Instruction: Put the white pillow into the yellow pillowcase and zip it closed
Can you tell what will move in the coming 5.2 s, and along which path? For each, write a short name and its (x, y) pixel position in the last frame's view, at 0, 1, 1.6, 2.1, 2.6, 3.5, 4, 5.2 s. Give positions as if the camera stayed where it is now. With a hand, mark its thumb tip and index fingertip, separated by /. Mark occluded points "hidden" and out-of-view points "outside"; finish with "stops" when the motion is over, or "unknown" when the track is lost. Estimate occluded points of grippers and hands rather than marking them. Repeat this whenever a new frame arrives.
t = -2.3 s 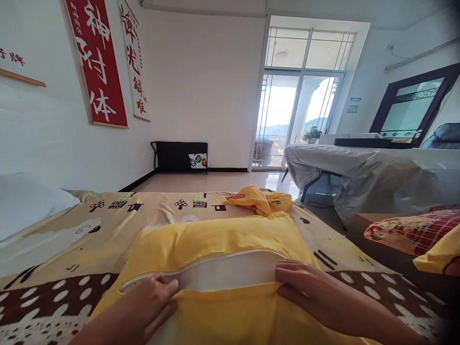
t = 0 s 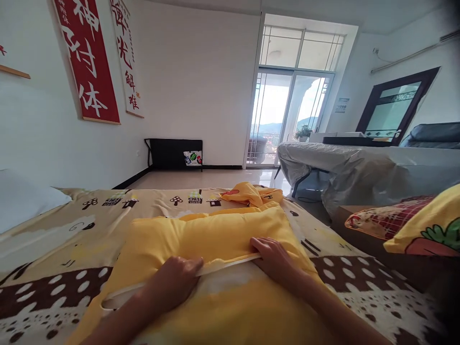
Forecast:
yellow pillowcase: (212, 283) (206, 286) (208, 287) (199, 288) (211, 276) (200, 260) (206, 259) (191, 260)
white pillow: (216, 267) (195, 265) (210, 263) (204, 259) (209, 235) (198, 217) (209, 229) (181, 244)
left hand: (195, 274)/(196, 279) (136, 261)/(133, 266) (122, 296)/(139, 286) (139, 278)/(139, 278) (152, 245)/(147, 257) (131, 219)/(128, 221) unknown
right hand: (260, 253)/(255, 254) (200, 311)/(197, 286) (138, 290)/(136, 299) (266, 278)/(267, 281) (268, 240)/(272, 249) (246, 215)/(250, 223) (240, 233)/(243, 243) (257, 243)/(266, 256)

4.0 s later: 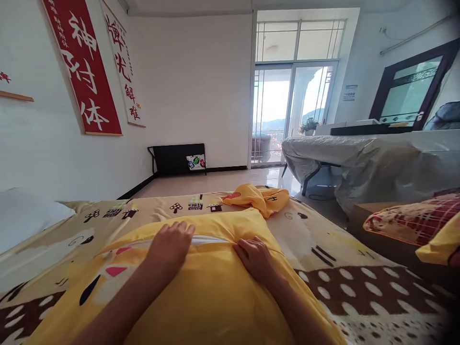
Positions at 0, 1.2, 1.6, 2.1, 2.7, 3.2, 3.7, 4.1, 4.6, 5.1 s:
yellow pillowcase: (198, 276) (179, 277) (180, 276) (181, 274) (179, 278) (178, 280) (179, 281) (180, 281) (179, 279) (182, 276)
white pillow: (201, 241) (169, 260) (170, 258) (170, 259) (168, 259) (167, 261) (167, 261) (168, 261) (165, 262) (169, 261)
right hand: (236, 244)/(240, 256) (256, 255)/(265, 271) (258, 250)/(266, 263) (259, 258)/(267, 268) (259, 266)/(266, 276) (257, 265)/(264, 277) (258, 254)/(258, 259) (253, 260)/(254, 267) (260, 261)/(264, 274) (261, 262)/(262, 274)

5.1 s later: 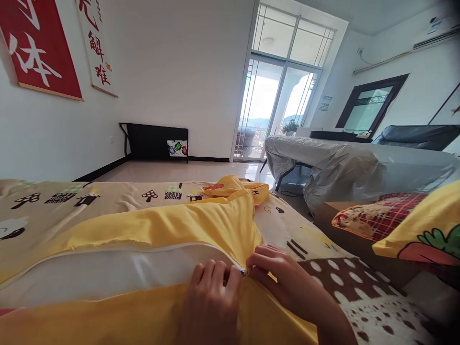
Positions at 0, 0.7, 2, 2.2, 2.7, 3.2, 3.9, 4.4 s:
yellow pillowcase: (147, 289) (144, 284) (142, 280) (141, 280) (143, 282) (143, 282) (150, 281) (172, 279)
white pillow: (129, 270) (130, 273) (127, 275) (126, 276) (128, 277) (124, 277) (120, 275) (148, 252)
left hand: (222, 284)/(234, 281) (227, 278)/(234, 290) (222, 271)/(235, 275) (227, 270)/(234, 278) (226, 269)/(237, 275) (213, 265)/(222, 273) (212, 260)/(221, 269) (234, 234)/(236, 243)
right hand: (249, 266)/(249, 279) (241, 263)/(244, 273) (240, 265)/(242, 277) (239, 266)/(243, 278) (240, 264)/(244, 275) (246, 263)/(249, 275) (225, 259)/(225, 269) (261, 231)/(253, 234)

